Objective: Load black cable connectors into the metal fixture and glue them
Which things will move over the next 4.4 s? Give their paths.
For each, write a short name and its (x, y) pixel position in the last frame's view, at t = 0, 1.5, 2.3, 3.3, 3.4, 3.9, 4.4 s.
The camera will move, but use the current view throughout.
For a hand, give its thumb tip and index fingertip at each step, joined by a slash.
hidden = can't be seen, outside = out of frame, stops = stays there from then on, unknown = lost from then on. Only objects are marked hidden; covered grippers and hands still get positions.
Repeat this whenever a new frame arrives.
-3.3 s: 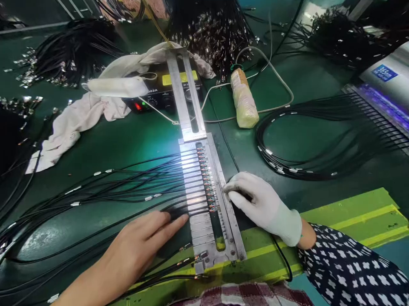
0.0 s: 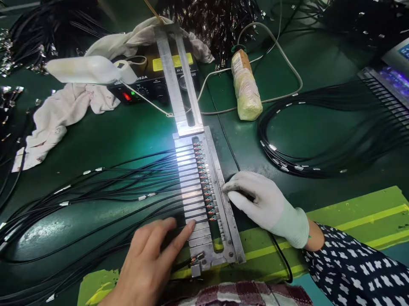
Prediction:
black cable with connector: hidden (108, 234) (177, 249) (182, 233) (180, 235) (175, 241) hidden
black cable with connector: (177, 268) (177, 268) (177, 268) (177, 268) (177, 268) (178, 252) (184, 238)
left hand: (170, 242)/(191, 223) (39, 291)/(47, 273) (158, 263)/(176, 250) (170, 251)/(192, 231) (170, 253)/(193, 233) (164, 274)/(182, 262) (175, 256)/(199, 238)
right hand: (231, 192)/(224, 194) (232, 196)/(225, 196) (235, 199)/(227, 202) (233, 195)/(227, 199) (234, 195)/(227, 198) (235, 202)/(228, 207) (235, 201)/(228, 204)

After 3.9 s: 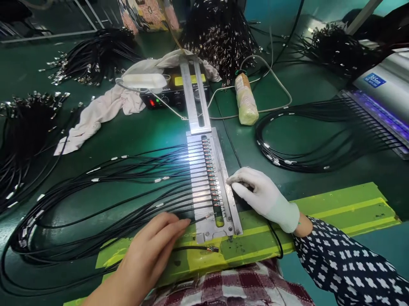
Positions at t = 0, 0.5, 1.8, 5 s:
glue dispenser syringe: (240, 73) (240, 73) (240, 73) (352, 100)
black cable with connector: (186, 224) (191, 214) (190, 215) hidden
black cable with connector: (187, 247) (187, 247) (193, 221) hidden
left hand: (175, 236)/(190, 225) (184, 225)/(205, 211) (170, 240)/(199, 218) unknown
right hand: (235, 183)/(229, 187) (235, 183)/(229, 185) (234, 182)/(229, 184) (381, 86)/(296, 107)

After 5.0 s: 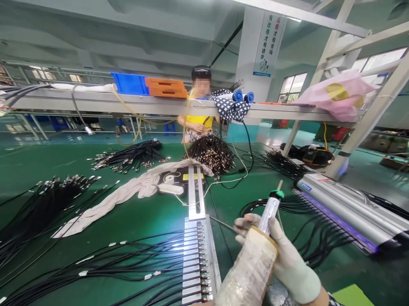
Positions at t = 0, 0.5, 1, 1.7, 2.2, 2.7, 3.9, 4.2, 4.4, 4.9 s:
glue dispenser syringe: (269, 214) (290, 208) (275, 158) (227, 211) (228, 219) stops
right hand: (277, 209)/(252, 212) (284, 208)/(270, 209) (254, 164)/(254, 174) (216, 224)/(213, 215) (213, 232)/(211, 220) (212, 232)/(210, 220) (213, 232)/(211, 218) (213, 228)/(210, 217) stops

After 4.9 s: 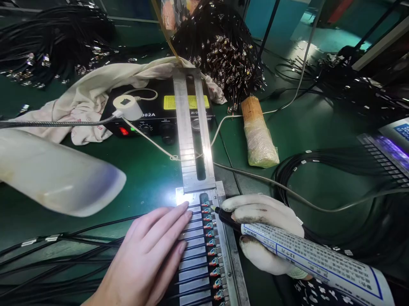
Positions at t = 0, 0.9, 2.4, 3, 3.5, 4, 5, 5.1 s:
glue dispenser syringe: (305, 258) (300, 252) (313, 271) (320, 278) (318, 286) (321, 290) (321, 285) (321, 289)
right hand: (239, 239)/(233, 221) (237, 243)/(233, 217) (243, 249)/(236, 232) (249, 256)/(243, 232) (245, 262)/(239, 238) (248, 267)/(240, 245) (242, 262)/(238, 239) (243, 267)/(240, 241)

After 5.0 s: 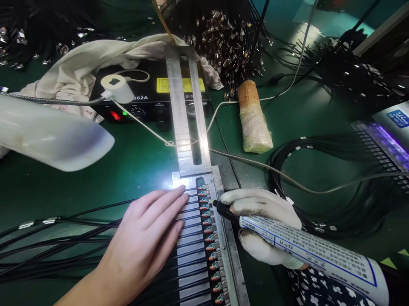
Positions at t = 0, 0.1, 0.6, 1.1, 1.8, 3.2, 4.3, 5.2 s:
glue dispenser syringe: (304, 247) (304, 250) (310, 267) (312, 268) (313, 268) (316, 288) (317, 285) (322, 300)
right hand: (235, 235)/(231, 214) (236, 239)/(233, 216) (240, 251)/(234, 228) (241, 256)/(236, 230) (242, 252)/(236, 228) (242, 260)/(237, 241) (246, 255)/(238, 240) (251, 273)/(240, 249)

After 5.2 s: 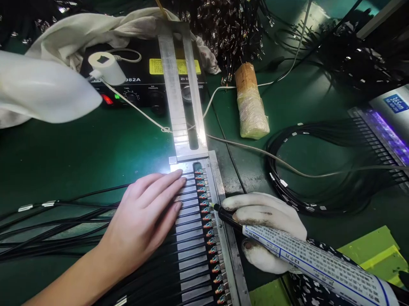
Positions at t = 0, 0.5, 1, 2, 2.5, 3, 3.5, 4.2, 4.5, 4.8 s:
glue dispenser syringe: (307, 259) (309, 263) (308, 259) (306, 256) (310, 261) (319, 279) (314, 274) (318, 278) (317, 276) (316, 274)
right hand: (244, 243)/(235, 222) (248, 241)/(239, 229) (248, 239)/(237, 226) (244, 241)/(236, 222) (246, 241)/(237, 228) (262, 262)/(249, 241) (245, 254)/(239, 235) (250, 251)/(242, 241) (247, 250)/(241, 237) (246, 253)/(239, 234)

